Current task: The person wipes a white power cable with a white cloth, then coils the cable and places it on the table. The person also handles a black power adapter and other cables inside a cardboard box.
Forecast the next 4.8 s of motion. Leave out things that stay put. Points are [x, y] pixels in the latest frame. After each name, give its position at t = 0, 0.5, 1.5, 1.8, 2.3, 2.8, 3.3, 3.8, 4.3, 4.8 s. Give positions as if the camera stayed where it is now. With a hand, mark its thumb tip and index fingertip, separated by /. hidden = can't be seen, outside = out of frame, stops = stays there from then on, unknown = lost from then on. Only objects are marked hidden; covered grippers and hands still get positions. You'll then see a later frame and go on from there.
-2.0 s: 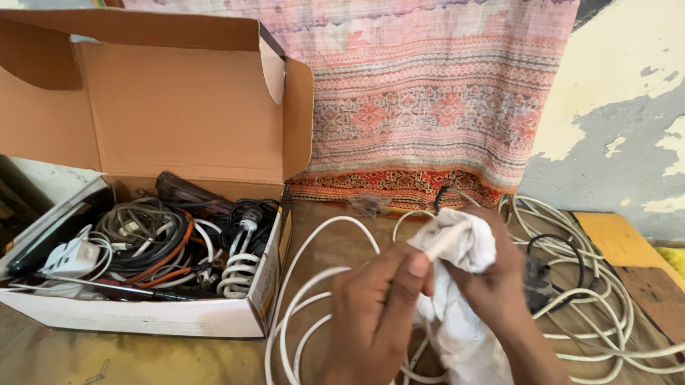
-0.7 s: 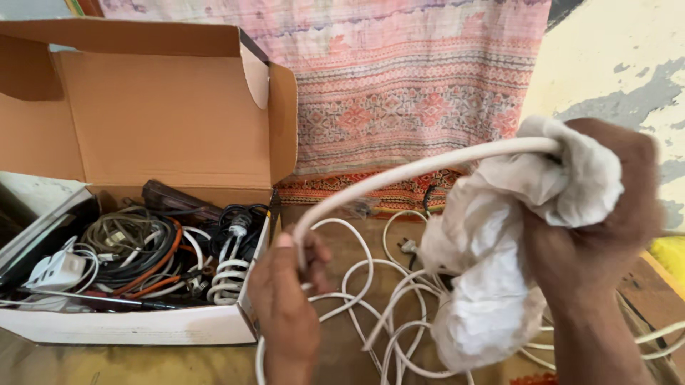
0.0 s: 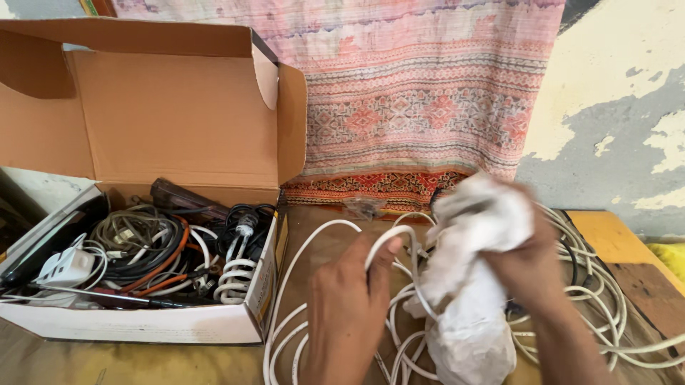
white power cable: [369, 273] [372, 251] [333, 247] [357, 255] [331, 279] [332, 275] [329, 277] [336, 288] [336, 288] [330, 270]
white cloth: [471, 278] [443, 309] [454, 289] [477, 305] [490, 263] [471, 300] [464, 300] [453, 288] [454, 289] [442, 303]
left hand: [395, 242]/[381, 248] [385, 240]/[383, 247] [250, 232]/[279, 271] [340, 231]/[324, 181] [401, 240]/[397, 240] [400, 254]/[406, 260] [410, 251]/[414, 257] [426, 260]/[428, 256] [437, 262]/[435, 269] [412, 273]/[426, 272]
right hand: [457, 231]/[486, 169] [414, 283]/[418, 231] [453, 268]/[458, 215] [461, 265]/[433, 224] [499, 224]/[516, 170] [459, 255]/[459, 199] [458, 246]/[471, 194] [448, 271]/[451, 227] [445, 263]/[466, 228] [419, 277]/[437, 238]

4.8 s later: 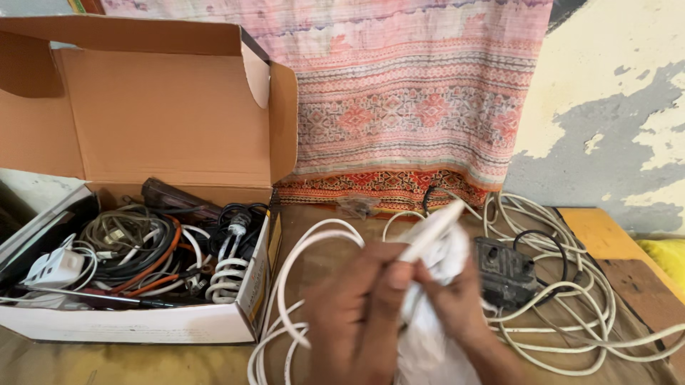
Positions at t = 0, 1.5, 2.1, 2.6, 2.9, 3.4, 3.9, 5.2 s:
white power cable: [321, 267] [351, 290] [349, 272] [329, 265] [339, 266] [318, 294] [337, 269] [342, 299]
white cloth: [433, 299] [534, 272] [445, 292] [441, 294] [471, 280] [430, 299] [425, 309] [459, 286]
left hand: [399, 268]/[414, 268] [348, 235]/[354, 242] [372, 240]/[381, 244] [392, 248]/[397, 246] [395, 256]/[398, 250] [402, 256]/[402, 247] [386, 258]/[395, 257] [457, 309]/[439, 300]
right hand: [410, 275]/[428, 236] [571, 233]/[599, 205] [439, 281]/[442, 221] [431, 278]/[459, 221] [466, 267]/[504, 209] [426, 282]/[421, 240] [418, 278]/[421, 234] [447, 259]/[467, 225]

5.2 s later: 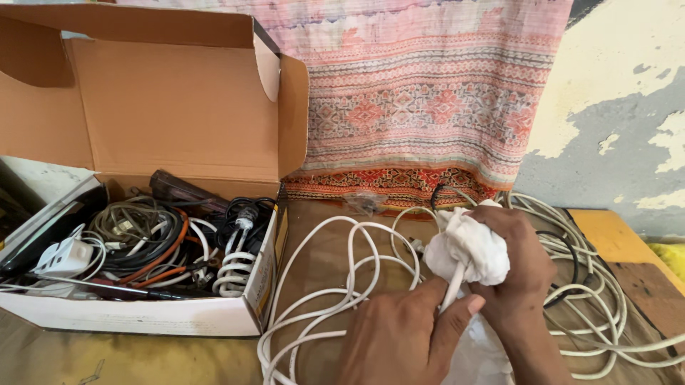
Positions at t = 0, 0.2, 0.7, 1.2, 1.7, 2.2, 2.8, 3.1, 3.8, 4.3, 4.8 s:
white power cable: [351, 294] [352, 291] [381, 261] [345, 234] [378, 248] [394, 251] [384, 267] [373, 271] [364, 296] [367, 294] [378, 300]
white cloth: [471, 283] [471, 283] [440, 307] [462, 314] [511, 326] [555, 319] stops
left hand: [471, 306]/[450, 296] [452, 304]/[453, 288] [393, 281]/[398, 289] [269, 238]/[300, 268] [330, 230]/[351, 262] [358, 235]/[374, 268] [362, 242]/[376, 264] [381, 265]/[391, 283] [434, 331]/[421, 297] [432, 337]/[425, 310] [417, 355]/[412, 322]
right hand: [458, 255]/[480, 221] [467, 248]/[486, 216] [431, 271]/[443, 240] [486, 274]/[479, 243] [522, 285]/[540, 220] [454, 336]/[449, 296] [457, 317]/[449, 301] [446, 308]/[449, 303] [458, 308]/[454, 295] [534, 276]/[571, 221] [443, 284]/[432, 270]

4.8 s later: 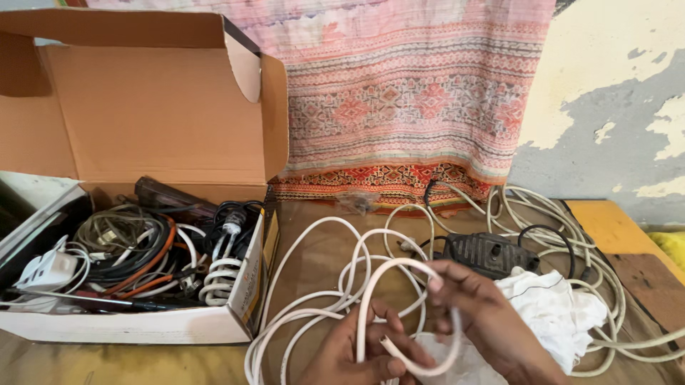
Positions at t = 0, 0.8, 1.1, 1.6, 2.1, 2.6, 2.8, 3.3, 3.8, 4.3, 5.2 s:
white power cable: [364, 305] [368, 267] [377, 267] [409, 281] [395, 288] [394, 288] [404, 300] [411, 270] [402, 274] [446, 271] [413, 283]
left hand: [401, 362]/[398, 327] [371, 247]/[386, 247] [374, 241]/[397, 236] [398, 368]/[383, 313] outside unknown
right hand: [431, 286]/[421, 272] [431, 281]/[417, 265] [431, 285]/[454, 262] [585, 205]/[548, 204] [458, 211]/[439, 197] [483, 205]/[460, 195] [460, 234]/[434, 234] [508, 217]/[481, 244] [544, 227]/[531, 225] [575, 245]/[561, 247] [503, 273]/[516, 227]

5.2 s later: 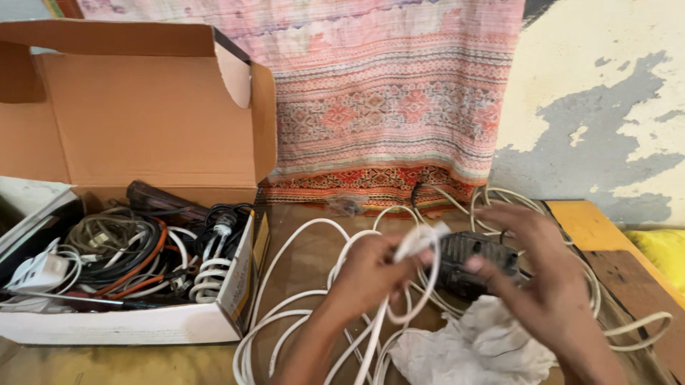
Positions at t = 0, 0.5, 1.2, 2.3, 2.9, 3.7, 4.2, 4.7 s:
white power cable: [396, 278] [436, 264] [441, 234] [390, 248] [392, 241] [408, 289] [422, 269] [428, 254]
left hand: [422, 259]/[427, 251] [420, 274]/[405, 231] [393, 264]/[411, 255] [379, 264]/[378, 242] [409, 270]/[391, 240] [396, 236]/[380, 212] [371, 277]/[396, 236] [377, 242]/[394, 237]
right hand: [475, 265]/[487, 223] [523, 241]/[500, 263] [560, 218]/[520, 238] [437, 256]/[436, 256] [425, 265]/[421, 259] [402, 279]/[407, 239] [450, 229]/[455, 217] [488, 241]/[471, 236]

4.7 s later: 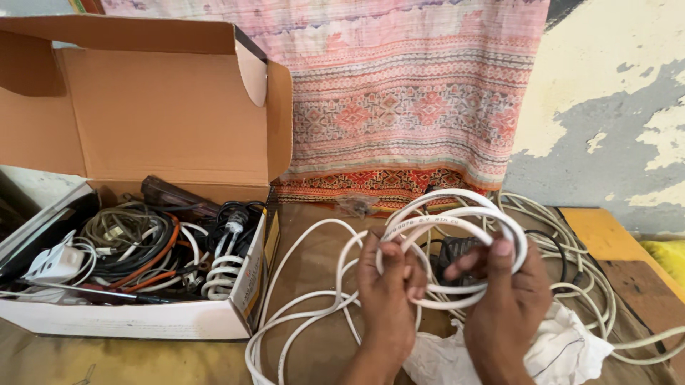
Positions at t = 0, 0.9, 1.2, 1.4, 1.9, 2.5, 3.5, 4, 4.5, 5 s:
white power cable: [439, 257] [423, 278] [442, 269] [429, 277] [425, 285] [454, 261] [432, 289] [426, 290] [442, 261] [480, 235]
left hand: [388, 243]/[404, 239] [379, 196]/[380, 200] [338, 228]/[330, 242] [350, 224]/[381, 246] [447, 266]/[434, 272] [350, 290]/[329, 277] [441, 279]/[448, 248] [434, 261]/[409, 236] [398, 348]/[398, 316] [411, 365]/[411, 353]
right hand: [501, 246]/[482, 240] [464, 240]/[445, 252] [489, 229]/[470, 237] [462, 250]/[450, 249] [457, 242]/[442, 237] [510, 218]/[488, 231] [463, 251]/[445, 230] [439, 257]/[425, 248] [472, 210]/[459, 208] [544, 182]/[531, 178]

